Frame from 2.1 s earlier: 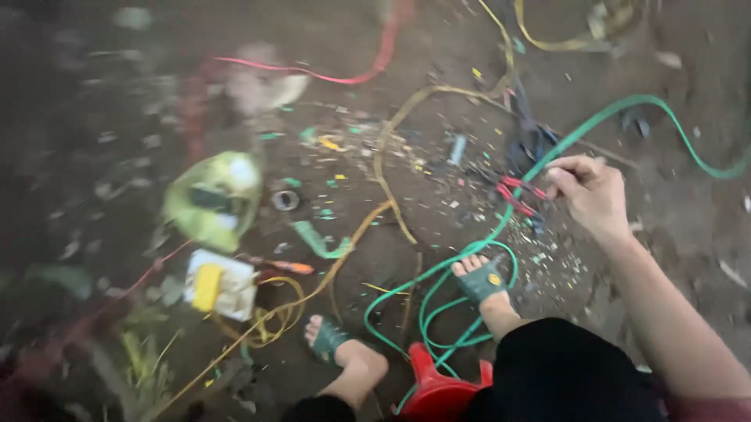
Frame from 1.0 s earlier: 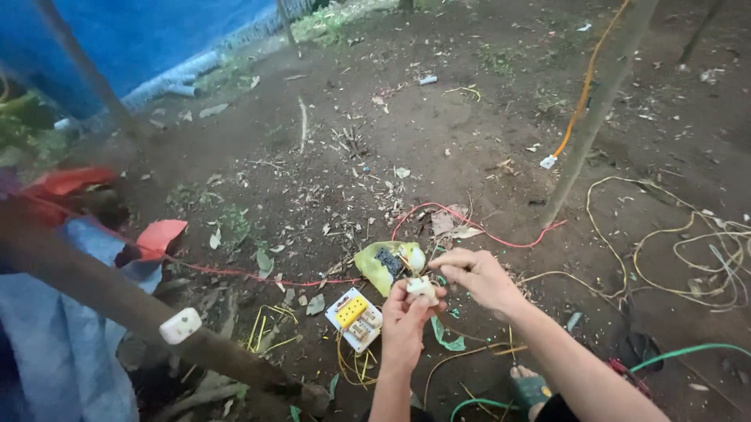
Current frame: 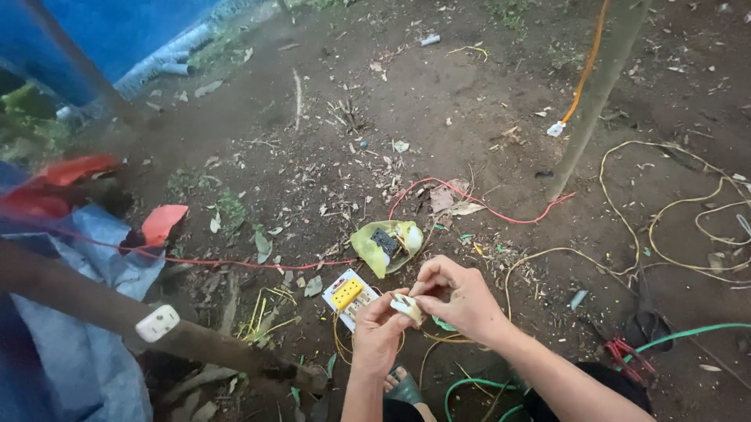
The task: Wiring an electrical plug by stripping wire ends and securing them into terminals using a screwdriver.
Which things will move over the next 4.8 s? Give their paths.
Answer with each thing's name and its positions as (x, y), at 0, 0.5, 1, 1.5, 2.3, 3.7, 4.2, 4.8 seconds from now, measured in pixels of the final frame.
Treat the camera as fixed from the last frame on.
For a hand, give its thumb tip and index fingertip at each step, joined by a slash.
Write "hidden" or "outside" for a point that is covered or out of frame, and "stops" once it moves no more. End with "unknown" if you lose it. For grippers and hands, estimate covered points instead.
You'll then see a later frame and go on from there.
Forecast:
white two-pin plug with cord: (406, 307) (399, 302) (399, 301) (385, 304) (311, 325) hidden hidden (326, 298)
left hand: (408, 318)/(407, 291) (406, 312)/(404, 297) (405, 311)/(396, 287) (394, 317)/(390, 294) (312, 320)/(325, 321) unknown
right hand: (419, 300)/(423, 283) (423, 306)/(411, 278) (412, 306)/(416, 276) (403, 309)/(404, 280) (524, 239)/(515, 235) (415, 263)/(412, 262) (408, 258)/(415, 256) (414, 244)/(421, 249)

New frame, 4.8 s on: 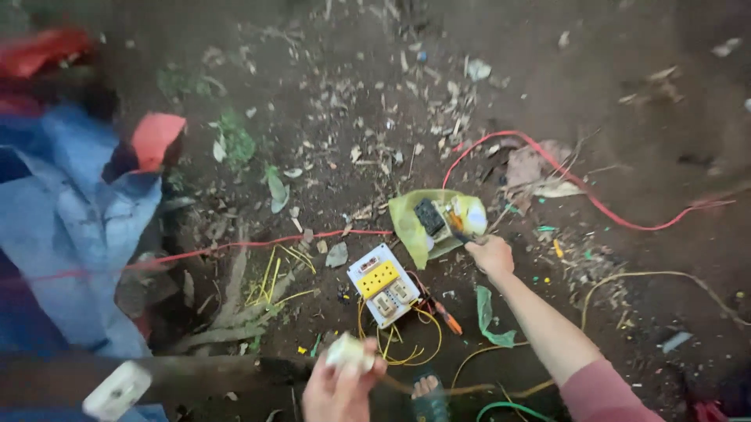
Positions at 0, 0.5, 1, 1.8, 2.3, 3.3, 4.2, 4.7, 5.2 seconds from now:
white two-pin plug with cord: (349, 354) (409, 338) (416, 348) (420, 337) (416, 342) (398, 333) (405, 322) (405, 325) (404, 332)
black-handled screwdriver: (461, 237) (538, 266) outside outside outside (453, 397) (458, 378) stops
left hand: (340, 348)/(363, 338) (418, 352)/(412, 330) (428, 363)/(419, 343) (431, 354)/(421, 337) (429, 359)/(417, 340) (406, 352)/(393, 339) (402, 340)/(401, 330) (402, 344)/(401, 334) (400, 348)/(401, 344)
right hand: (469, 243)/(480, 253) (573, 249)/(584, 230) outside outside outside (484, 396)/(471, 373) (464, 378)/(474, 366) (465, 377)/(469, 358) (477, 382)/(471, 370)

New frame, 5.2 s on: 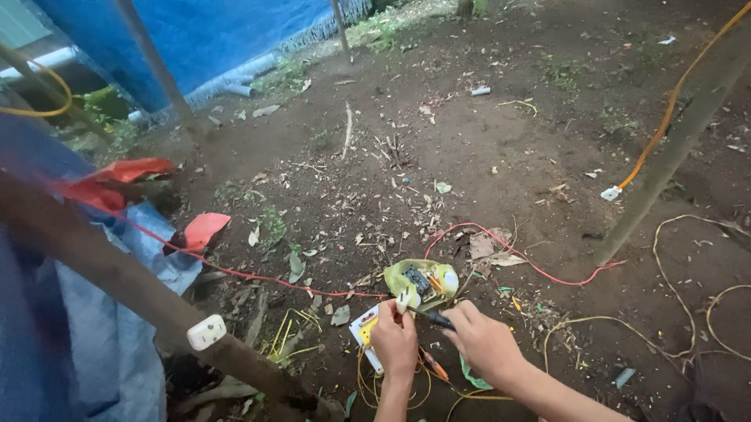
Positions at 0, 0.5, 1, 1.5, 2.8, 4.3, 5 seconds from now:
black-handled screwdriver: (438, 319) (441, 319) (453, 318) (448, 310) (449, 314) (438, 321) (438, 326)
right hand: (453, 332)/(449, 323) (446, 333)/(453, 322) (457, 333)/(455, 311) (455, 324)/(456, 308) (456, 326)/(454, 310) (449, 335)/(446, 318) (445, 339)/(447, 322)

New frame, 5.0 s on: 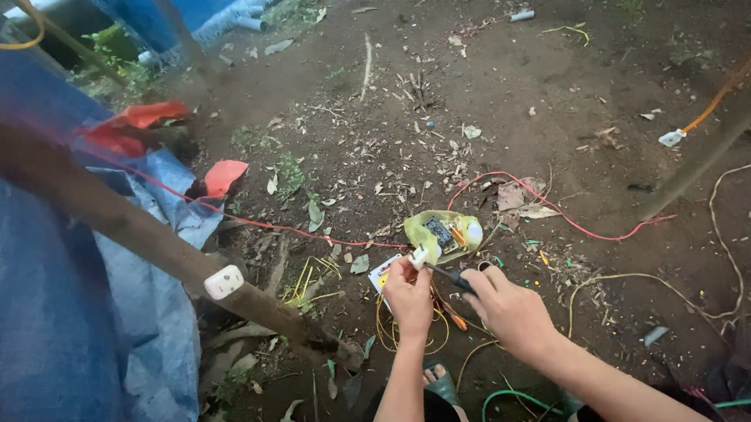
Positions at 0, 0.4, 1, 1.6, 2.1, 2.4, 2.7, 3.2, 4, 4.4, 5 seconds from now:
white two-pin plug with cord: (419, 257) (419, 259) (447, 301) (491, 347) (461, 307) (433, 277) (431, 276) (434, 273) (428, 262) stops
black-handled screwdriver: (460, 281) (464, 286) (481, 309) (506, 339) (492, 318) (486, 309) (478, 306) (477, 303) (466, 296) (467, 286) (461, 287)
left hand: (426, 267)/(421, 259) (422, 269)/(420, 263) (434, 295)/(429, 282) (468, 343)/(482, 335) (462, 305)/(461, 295) (446, 286)/(443, 273) (441, 285)/(439, 271) (435, 284)/(435, 275) (425, 272)/(423, 267) stops
right hand: (467, 295)/(470, 278) (464, 297)/(463, 292) (473, 318)/(469, 302) (490, 333)/(478, 324) (491, 330)/(482, 311) (485, 323)/(482, 301) (481, 321)/(474, 298) (477, 317)/(478, 296) (464, 293)/(464, 304) (467, 290)/(469, 276) (468, 297)/(462, 282)

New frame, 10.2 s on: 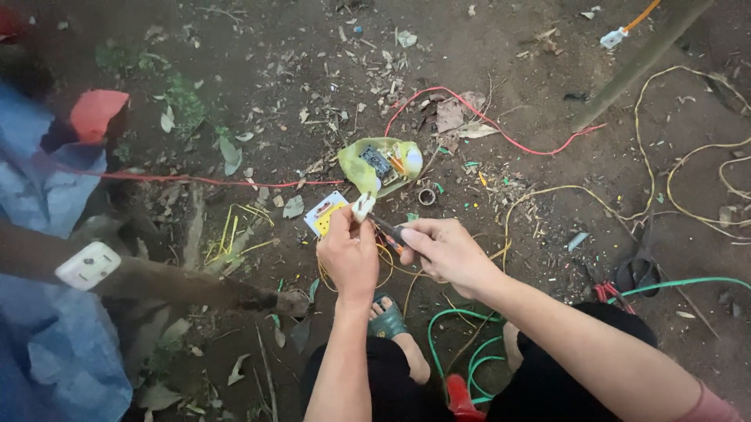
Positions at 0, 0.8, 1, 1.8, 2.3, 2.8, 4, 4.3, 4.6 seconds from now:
white two-pin plug with cord: (363, 206) (367, 209) (363, 207) (374, 210) (405, 229) (438, 290) (441, 314) (444, 304) (451, 311)
black-handled screwdriver: (397, 236) (410, 248) (405, 239) (434, 230) (432, 218) hidden hidden (526, 310) (493, 293)
left hand: (361, 221)/(357, 209) (362, 220)/(359, 210) (361, 220)/(358, 208) (389, 220)/(377, 207) (420, 244)/(410, 227) (430, 297)/(427, 286) (432, 340)/(419, 328) (434, 318)/(425, 308) (442, 313)/(436, 308)
right hand: (404, 235)/(392, 232) (403, 236)/(390, 232) (400, 247)/(392, 221) (429, 243)/(416, 221) (418, 233)/(413, 209) (450, 295)/(459, 293) (457, 321)/(476, 326) (477, 300)/(474, 300) (456, 302)/(448, 294)

